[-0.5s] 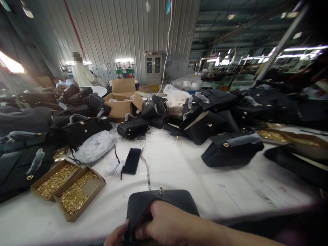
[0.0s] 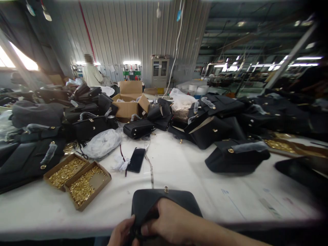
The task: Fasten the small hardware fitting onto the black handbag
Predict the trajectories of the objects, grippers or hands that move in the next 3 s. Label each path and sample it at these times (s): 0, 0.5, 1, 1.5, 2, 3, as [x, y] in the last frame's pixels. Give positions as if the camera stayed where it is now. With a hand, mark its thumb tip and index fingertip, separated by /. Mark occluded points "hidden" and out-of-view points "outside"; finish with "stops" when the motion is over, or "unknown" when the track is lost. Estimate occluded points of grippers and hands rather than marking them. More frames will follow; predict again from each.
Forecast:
black handbag with gold clasp: [164, 215] [165, 216] [166, 215] [163, 216] [172, 219] [191, 228]
right hand: [144, 238]/[138, 232] [144, 234]/[137, 241] [148, 224]/[146, 234] [143, 214]/[145, 219] [151, 223]/[150, 223] [171, 230]/[166, 238]

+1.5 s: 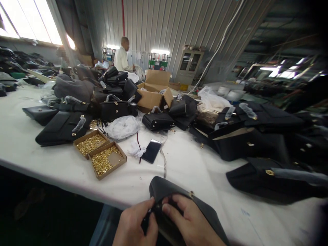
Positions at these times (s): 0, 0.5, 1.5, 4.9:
black handbag with gold clasp: [182, 213] [191, 220] [212, 237] [180, 223]
left hand: [151, 215]/[158, 202] [158, 216]/[167, 212] [174, 222]/[180, 220] [169, 245]/[173, 242]
right hand: [164, 204]/[163, 209] [170, 215]/[166, 214] [189, 230]/[181, 234] unknown

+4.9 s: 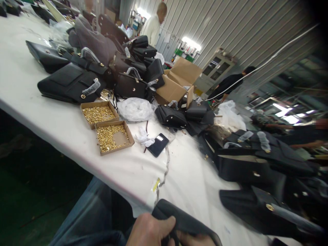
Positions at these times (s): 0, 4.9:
left hand: [167, 245]/[174, 245] [180, 244]/[174, 239]

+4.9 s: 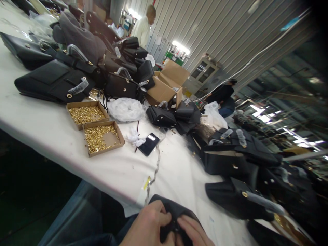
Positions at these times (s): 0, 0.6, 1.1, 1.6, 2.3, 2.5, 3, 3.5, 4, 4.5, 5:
black handbag with gold clasp: [174, 222] [173, 219] [174, 218] [178, 220] [200, 231] [197, 235] [192, 229] [194, 227] [192, 226] stops
left hand: [167, 237]/[162, 233] outside/[165, 233] [169, 225]/[168, 226] [168, 221]/[170, 219] [181, 191]/[176, 185] [178, 189]/[174, 189] [177, 182]/[176, 188] [179, 181]/[174, 188] [177, 182]/[175, 186] [177, 185]/[173, 190] [174, 187]/[169, 192]

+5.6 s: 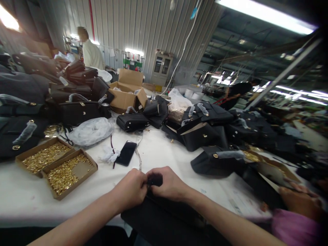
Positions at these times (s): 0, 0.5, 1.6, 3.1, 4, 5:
black handbag with gold clasp: [164, 215] [158, 216] [159, 216] [159, 215] [157, 215] [159, 222]
left hand: [144, 187]/[141, 192] [144, 187]/[142, 191] [145, 189]/[148, 187] [142, 187]/[141, 192] [139, 195]/[143, 195] [142, 191]/[139, 193]
right hand: [154, 190]/[144, 181] [151, 187]/[142, 179] [152, 187]/[142, 172] [146, 185]/[147, 183] [144, 189]/[142, 183] [149, 189]/[142, 184]

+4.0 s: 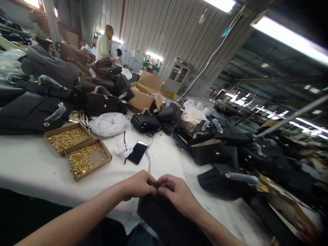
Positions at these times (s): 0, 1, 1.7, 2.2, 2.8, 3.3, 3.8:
black handbag with gold clasp: [172, 220] [175, 227] [175, 229] [180, 229] [175, 222] [168, 218] [172, 217]
left hand: [155, 195]/[158, 196] [157, 193]/[154, 194] [156, 191]/[157, 194] [158, 193]/[155, 196] [151, 192]/[158, 189] [150, 186]/[150, 185] [148, 186]/[153, 189]
right hand: [160, 191]/[157, 185] [165, 193]/[160, 186] [167, 195]/[164, 184] [169, 196]/[167, 180] [158, 195]/[158, 174] [158, 190]/[159, 178] [164, 196]/[156, 192]

